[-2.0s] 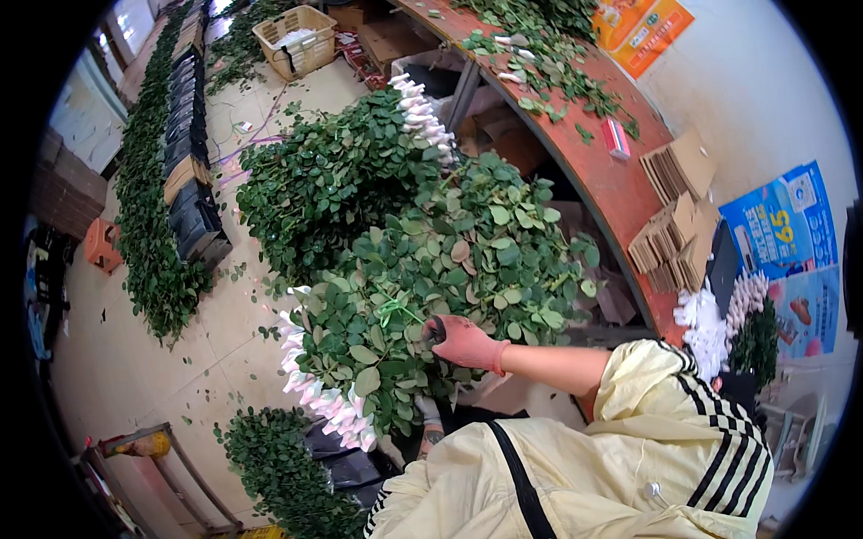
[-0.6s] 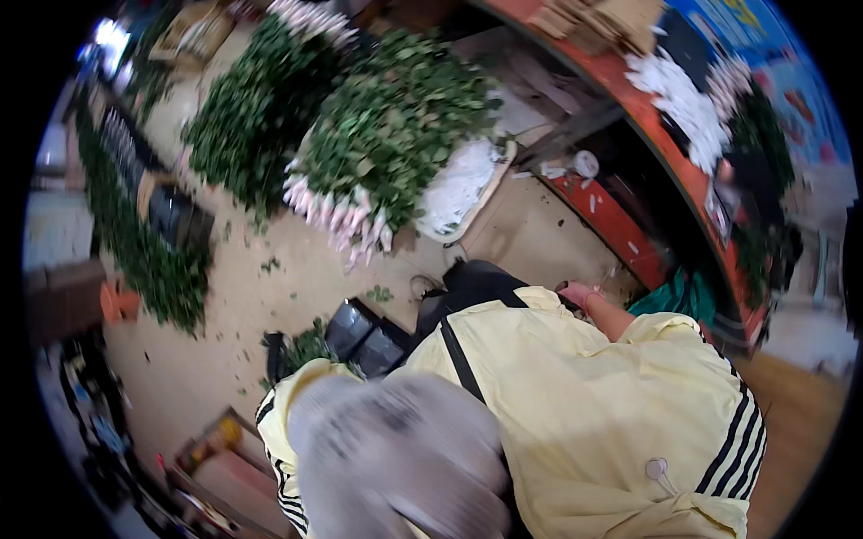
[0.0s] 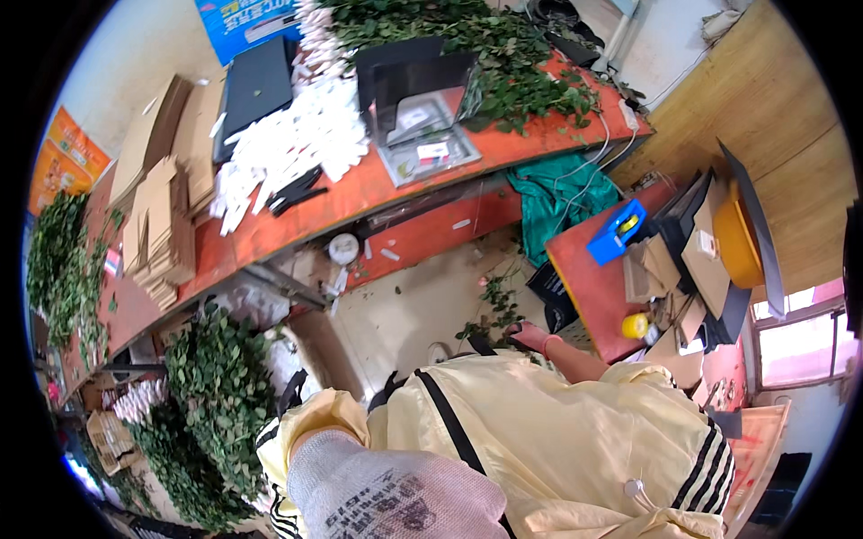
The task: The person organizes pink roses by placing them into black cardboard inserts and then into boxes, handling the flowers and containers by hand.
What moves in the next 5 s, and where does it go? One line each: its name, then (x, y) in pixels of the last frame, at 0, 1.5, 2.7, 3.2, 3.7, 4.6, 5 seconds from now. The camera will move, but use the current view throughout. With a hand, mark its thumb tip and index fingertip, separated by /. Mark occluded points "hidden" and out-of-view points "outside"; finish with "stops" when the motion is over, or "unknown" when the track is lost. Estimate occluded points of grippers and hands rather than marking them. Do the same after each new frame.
single pink rose with leafy stem: (494, 307) (409, 44) outside outside hidden hidden outside
left hand: outside (402, 129)/(406, 116) (366, 101)/(372, 110) (355, 21)/(350, 32) outside outside outside
right hand: (507, 340)/(506, 339) (409, 25)/(401, 36) outside outside unknown

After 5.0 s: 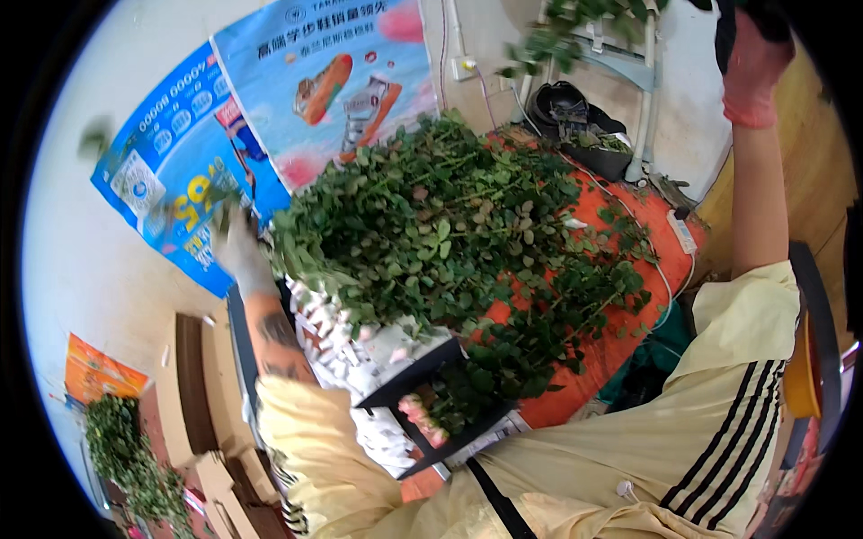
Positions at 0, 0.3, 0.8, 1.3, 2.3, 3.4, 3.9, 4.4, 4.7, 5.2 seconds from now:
single pink rose with leafy stem: (593, 16) (540, 273) (515, 308) (510, 313) (690, 252) (456, 375) (446, 387) (491, 333) (485, 342) (442, 378)
leafy rose stem with white netted bud: (290, 236) (358, 214) (384, 211) hidden hidden hidden hidden hidden hidden hidden
left hand: (244, 197)/(242, 192) (344, 229)/(335, 205) (393, 185)/(386, 165) (452, 398)/(441, 391) (375, 322)/(382, 312) (409, 412)/(403, 416) (400, 431)/(393, 437) (354, 451)/(345, 439) (413, 428)/(402, 405) (437, 418)/(424, 407)

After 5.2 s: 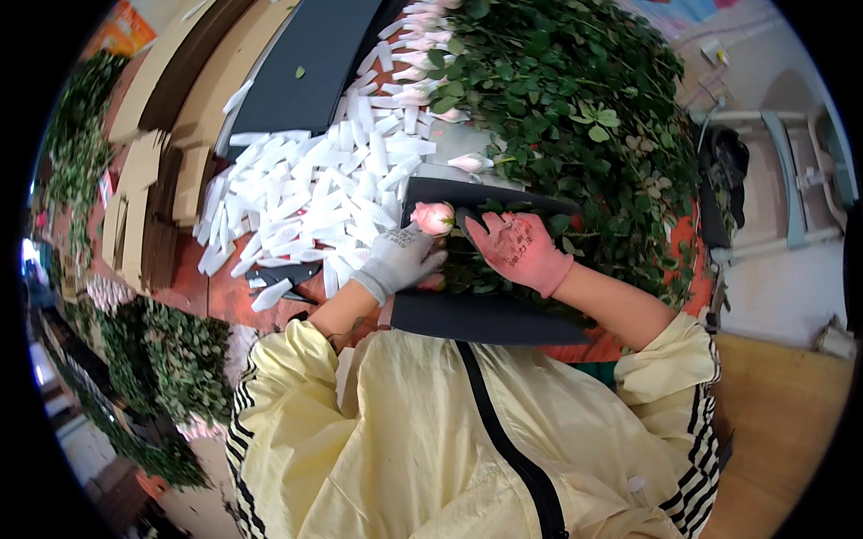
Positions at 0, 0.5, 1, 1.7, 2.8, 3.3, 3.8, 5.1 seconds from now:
left hand: (440, 257)/(433, 234) (446, 278)/(443, 240) (444, 283)/(443, 249) (418, 245)/(427, 236) (433, 256)/(419, 251) (430, 271)/(415, 252) (431, 275)/(415, 254) (383, 202)/(385, 189)
right hand: (495, 243)/(472, 220) (477, 232)/(463, 210) (475, 231)/(458, 217) (476, 242)/(466, 229) (452, 278)/(454, 277) (457, 296)/(465, 282) (452, 292)/(458, 284) (483, 262)/(476, 230)

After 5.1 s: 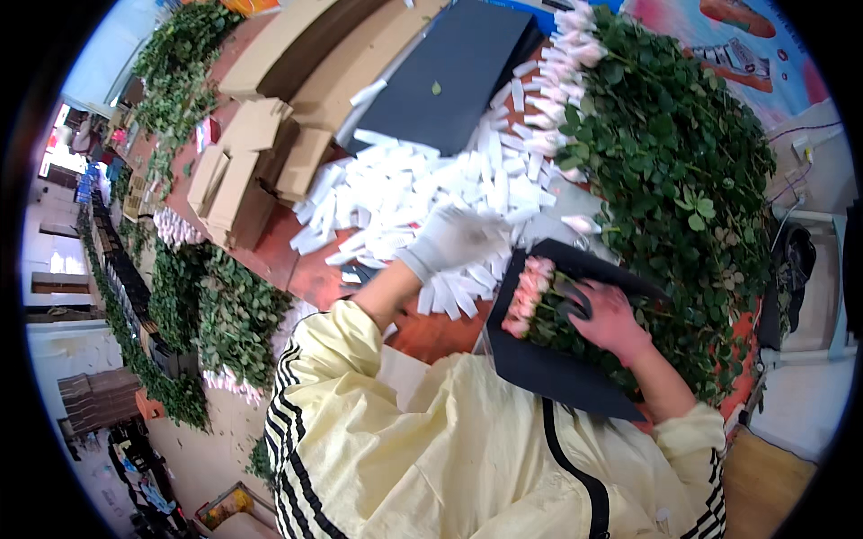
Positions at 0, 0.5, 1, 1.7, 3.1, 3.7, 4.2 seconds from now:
black corrugated cardboard sheet: (448, 74) (444, 68) (632, 223) (619, 267) (599, 252) (589, 269) (593, 296)
small brown cardboard piece: (256, 128) (256, 128) (256, 128) (256, 128) (256, 128) (265, 68) (630, 325)
left hand: (497, 241)/(498, 228) (424, 143)/(434, 126) (562, 345)/(584, 333) (524, 279)/(523, 285) (481, 131)/(471, 103) (255, 117)/(256, 100) (520, 287)/(522, 269)
right hand: (570, 318)/(570, 287) (607, 320)/(614, 292) (704, 291)/(674, 258) (649, 318)/(658, 303) (545, 341)/(528, 307) (540, 342)/(521, 304) (634, 355)/(627, 315)

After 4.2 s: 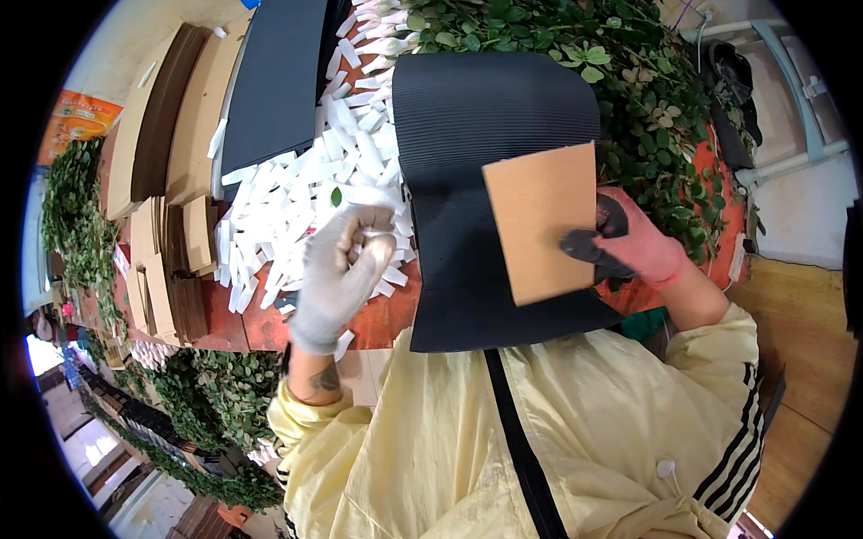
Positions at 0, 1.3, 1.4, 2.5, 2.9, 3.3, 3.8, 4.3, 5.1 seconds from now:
black corrugated cardboard sheet: (492, 209) (481, 208) (481, 209) (484, 190) (484, 191) (483, 206) (489, 184) (478, 203) (486, 191)
small brown cardboard piece: (545, 222) (463, 234) stops
bunch of pink roses with netted buds: hidden hidden hidden hidden hidden hidden (503, 60) outside outside
left hand: (402, 243)/(399, 223) (430, 269)/(414, 280) (430, 270)/(414, 278) (451, 260)/(452, 219) (467, 268)/(461, 220) (452, 264)/(457, 220) (486, 210)/(459, 174) (500, 176)/(465, 185) (435, 18)/(434, 17)
right hand: (571, 251)/(546, 208) (476, 225)/(491, 222) (476, 226)/(493, 222) (495, 268)/(490, 234) (529, 313)/(527, 286) (438, 193)/(431, 174) (423, 80)/(414, 55) outside outside

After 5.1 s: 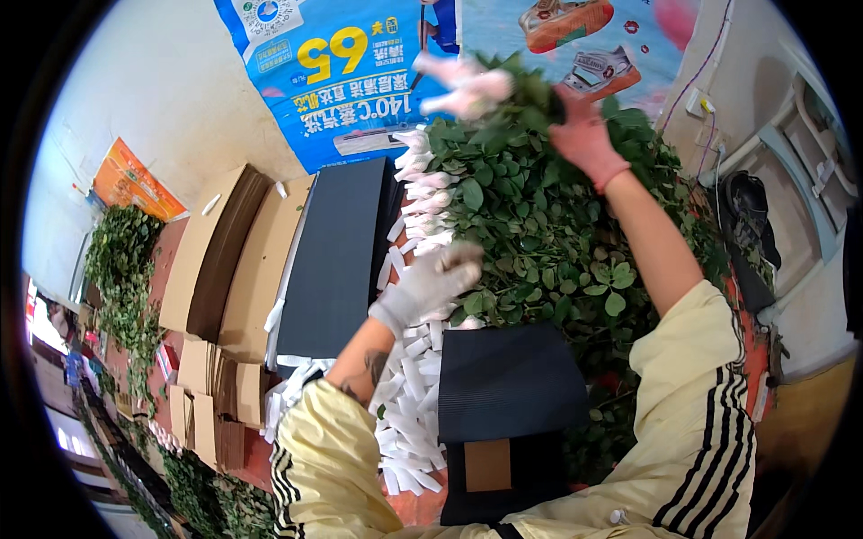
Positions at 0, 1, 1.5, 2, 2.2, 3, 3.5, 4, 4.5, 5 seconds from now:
bunch of pink roses with netted buds: (546, 108) (551, 148) (815, 141) hidden hidden hidden (567, 448) (534, 454) stops
left hand: (475, 270)/(474, 257) (395, 156)/(413, 156) (459, 419)/(463, 388) (531, 270)/(515, 223) (562, 273)/(550, 242) (402, 264)/(393, 238) (363, 320)/(361, 294) (464, 462)/(469, 449) (453, 460)/(454, 448) (471, 467)/(476, 457)
right hand: (551, 119)/(551, 84) (561, 158)/(558, 129) (825, 140)/(826, 133) unknown

